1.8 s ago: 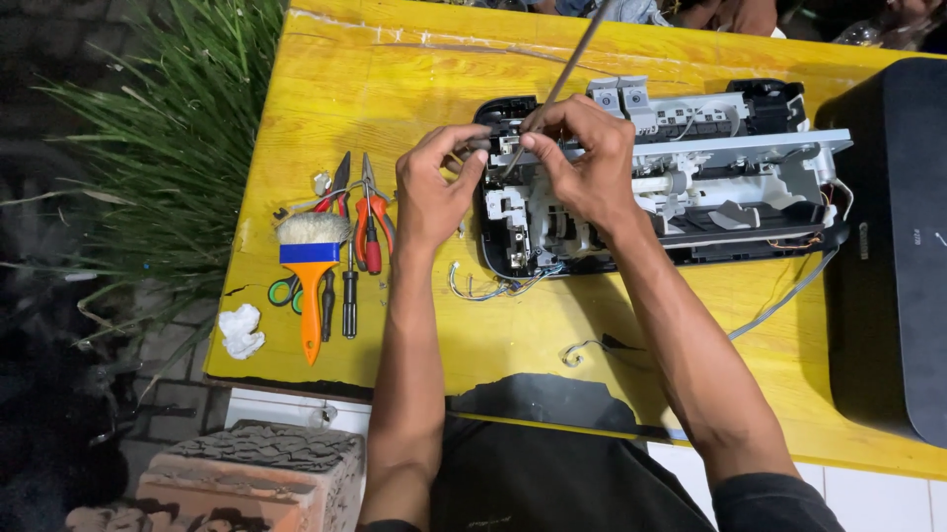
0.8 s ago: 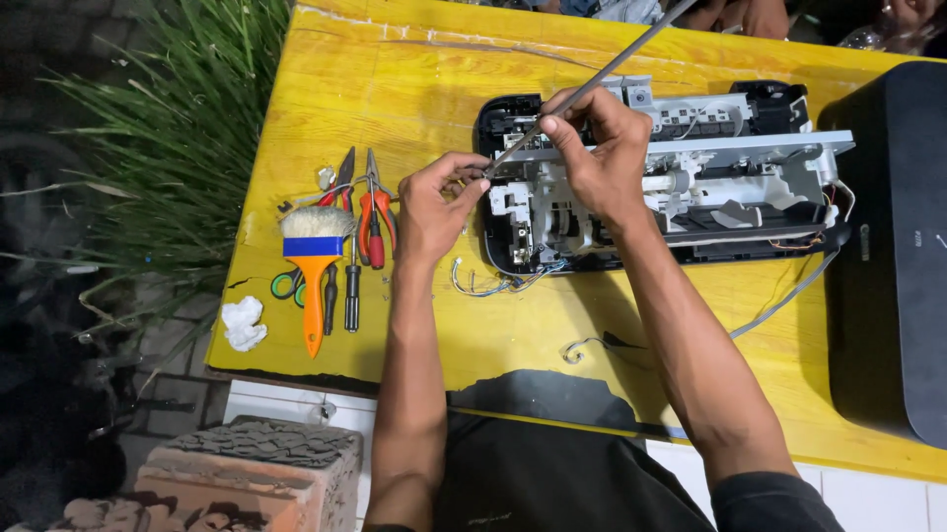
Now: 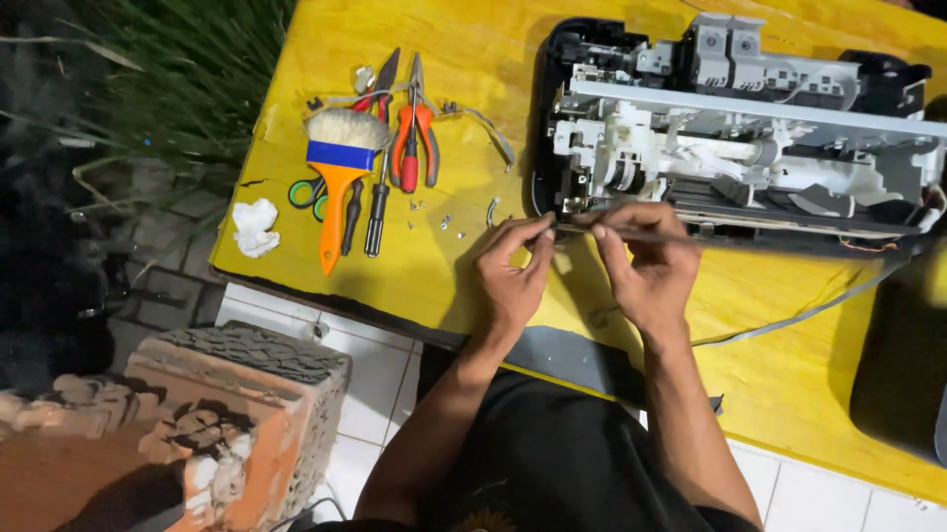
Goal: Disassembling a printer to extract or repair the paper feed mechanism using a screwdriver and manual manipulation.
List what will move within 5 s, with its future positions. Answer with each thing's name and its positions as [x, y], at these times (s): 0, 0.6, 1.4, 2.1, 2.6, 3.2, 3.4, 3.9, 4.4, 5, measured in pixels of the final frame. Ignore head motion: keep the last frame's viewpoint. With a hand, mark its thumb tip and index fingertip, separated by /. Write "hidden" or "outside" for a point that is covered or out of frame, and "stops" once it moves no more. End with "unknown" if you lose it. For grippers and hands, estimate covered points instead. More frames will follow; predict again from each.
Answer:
long screwdriver with yellow handle: [725, 244] [668, 335] [557, 316] stops
small silver screw: [555, 226] [483, 225] [421, 225] stops
left hand: [547, 230]/[551, 216] [481, 234]/[478, 216] [423, 230]/[427, 218] [427, 235]/[417, 210] [426, 243]/[404, 213] [422, 230]/[412, 207] [424, 227]/[419, 211] [425, 229]/[421, 216] [447, 228]/[440, 214] [453, 246]/[452, 234]
right hand: [598, 218]/[612, 216] [554, 247]/[537, 240] [501, 237]/[473, 221] [515, 235]/[486, 221] stops

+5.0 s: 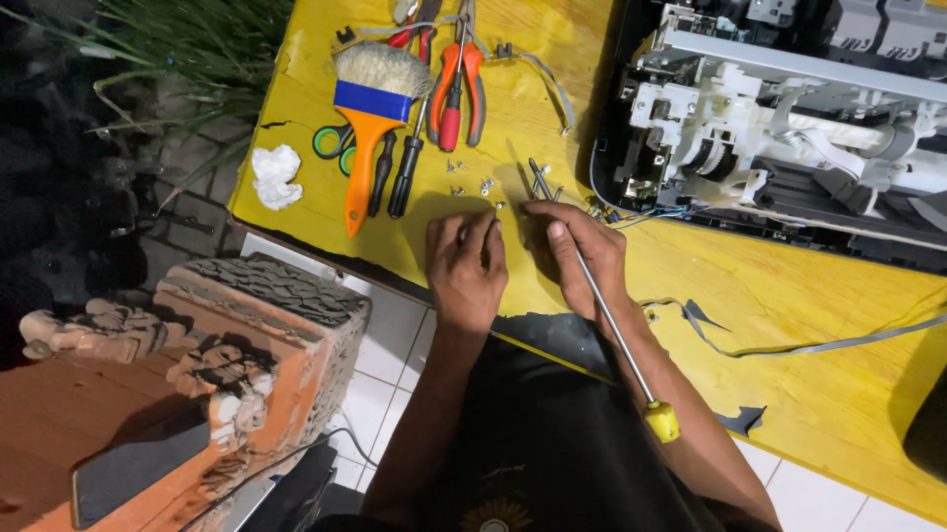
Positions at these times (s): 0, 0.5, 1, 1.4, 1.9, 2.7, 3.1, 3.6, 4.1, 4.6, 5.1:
long screwdriver with yellow handle: [605, 312] [607, 311] [606, 311] [607, 311] [607, 314] [458, 135] [425, 99] [423, 92] stops
left hand: [492, 220]/[493, 207] [475, 219]/[477, 204] [461, 202]/[454, 187] [457, 200]/[449, 184] [577, 285]/[575, 276] [454, 168]/[457, 170] [424, 99]/[414, 95] [429, 107]/[409, 94] [425, 96]/[414, 83] outside outside
right hand: [560, 220]/[529, 203] [562, 222]/[531, 204] [561, 220]/[531, 200] [561, 220]/[530, 202] [556, 221]/[543, 204] [501, 165]/[476, 123] [482, 126]/[439, 85] [505, 139]/[488, 110] [515, 172]/[500, 149] [531, 182]/[511, 159] [531, 183]/[510, 160]

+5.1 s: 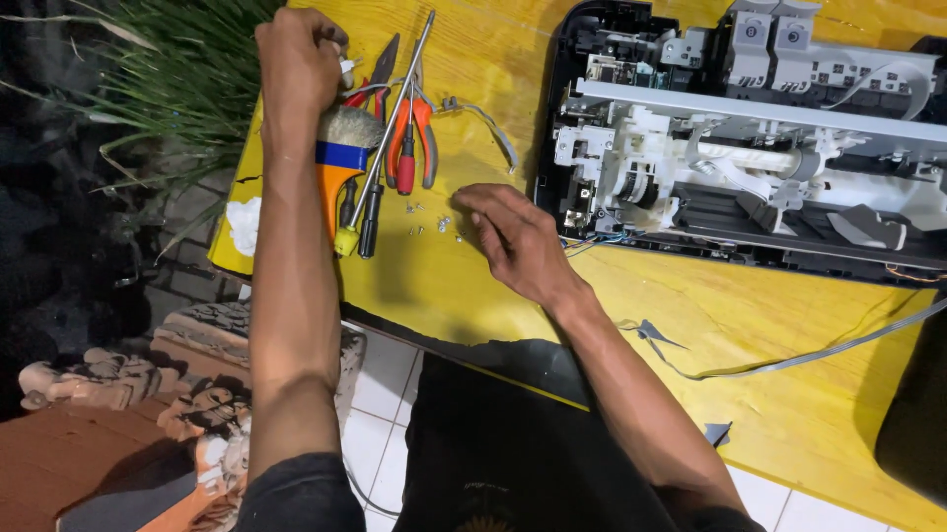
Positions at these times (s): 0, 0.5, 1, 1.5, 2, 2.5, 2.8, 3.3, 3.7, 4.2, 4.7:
left hand: [323, 38]/[342, 40] [352, 41]/[343, 29] [536, 148]/[542, 139] [548, 164]/[567, 129] [563, 166]/[566, 125] [539, 151]/[564, 122] [537, 140]/[561, 125] [534, 139]/[564, 128] [541, 138]/[555, 127] [541, 131]/[554, 128] [546, 129]/[553, 111]
right hand: [476, 217]/[456, 199] [474, 217]/[456, 198] [522, 237]/[512, 221] [567, 173]/[593, 143] [548, 199]/[591, 133] [575, 194]/[592, 134] [583, 194]/[604, 130] [627, 164]/[619, 138] [617, 167]/[616, 134] [617, 169]/[615, 132] [617, 177]/[615, 130]

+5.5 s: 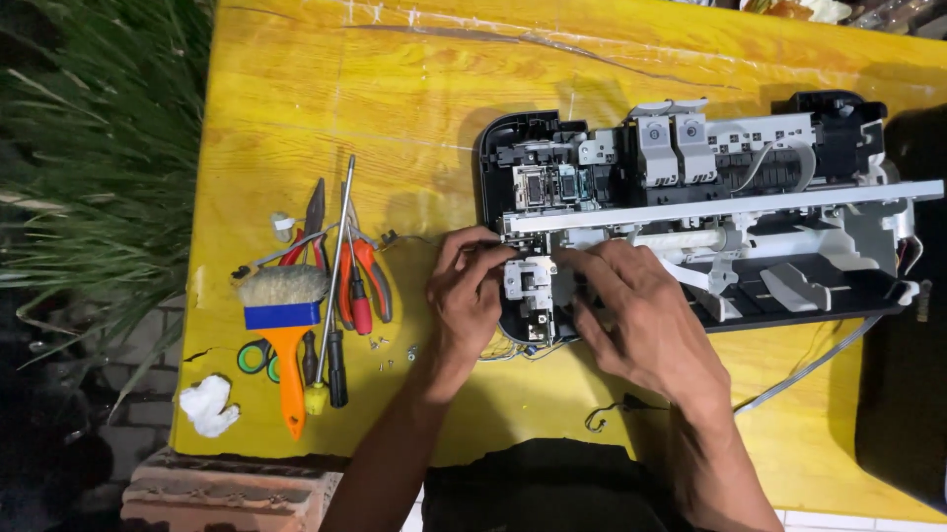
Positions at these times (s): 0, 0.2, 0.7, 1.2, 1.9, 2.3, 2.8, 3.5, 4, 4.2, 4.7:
open printer chassis with paper feed mechanism: [698, 222] [698, 222] [696, 224] [704, 221] [709, 242] [684, 266] [663, 284] stops
left hand: [489, 253]/[515, 253] [488, 252]/[515, 250] [490, 253]/[511, 259] [525, 306]/[536, 300] [536, 336]/[551, 352] [543, 328]/[559, 339] [553, 346]/[562, 350] [578, 349]/[578, 343] [574, 351]/[562, 354] [575, 351]/[566, 351] [578, 352]/[570, 352]
right hand: [581, 300]/[563, 262] [567, 292]/[560, 259] [673, 293]/[666, 267] [723, 305]/[714, 272] [733, 359]/[731, 320] [659, 393]/[670, 375] [633, 379]/[648, 366] [629, 384]/[652, 364] [634, 379]/[658, 371] [634, 380]/[659, 371] [631, 379]/[676, 405]

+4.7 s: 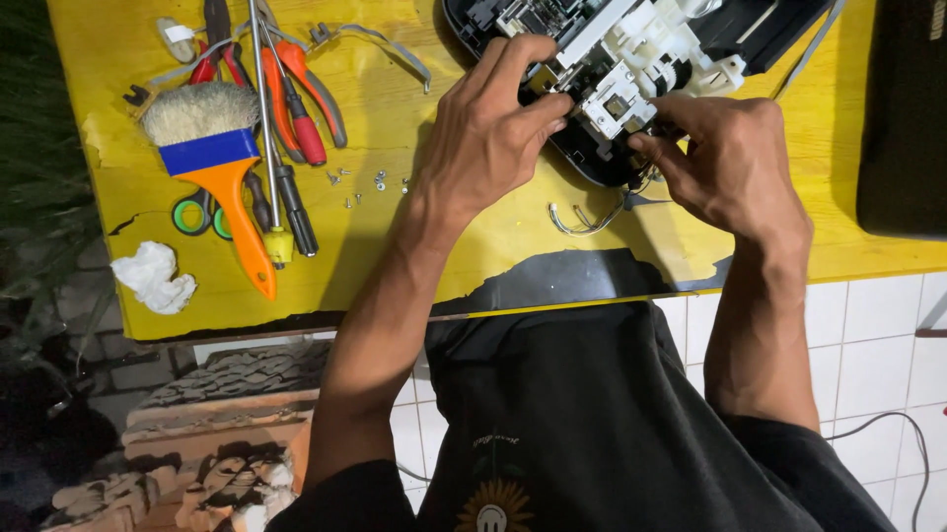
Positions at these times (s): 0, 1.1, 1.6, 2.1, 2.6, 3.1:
open printer chassis with paper feed mechanism: [651, 9] outside outside stops
left hand: [560, 112]/[550, 105] [550, 82]/[555, 41] [563, 86]/[555, 36] [561, 83]/[552, 37] [549, 81]/[556, 44] [550, 79]/[556, 36]
right hand: [624, 135]/[677, 151] [627, 110]/[646, 115] [614, 112]/[632, 106] [607, 118]/[628, 95] [620, 114]/[632, 107] [624, 111]/[629, 103]

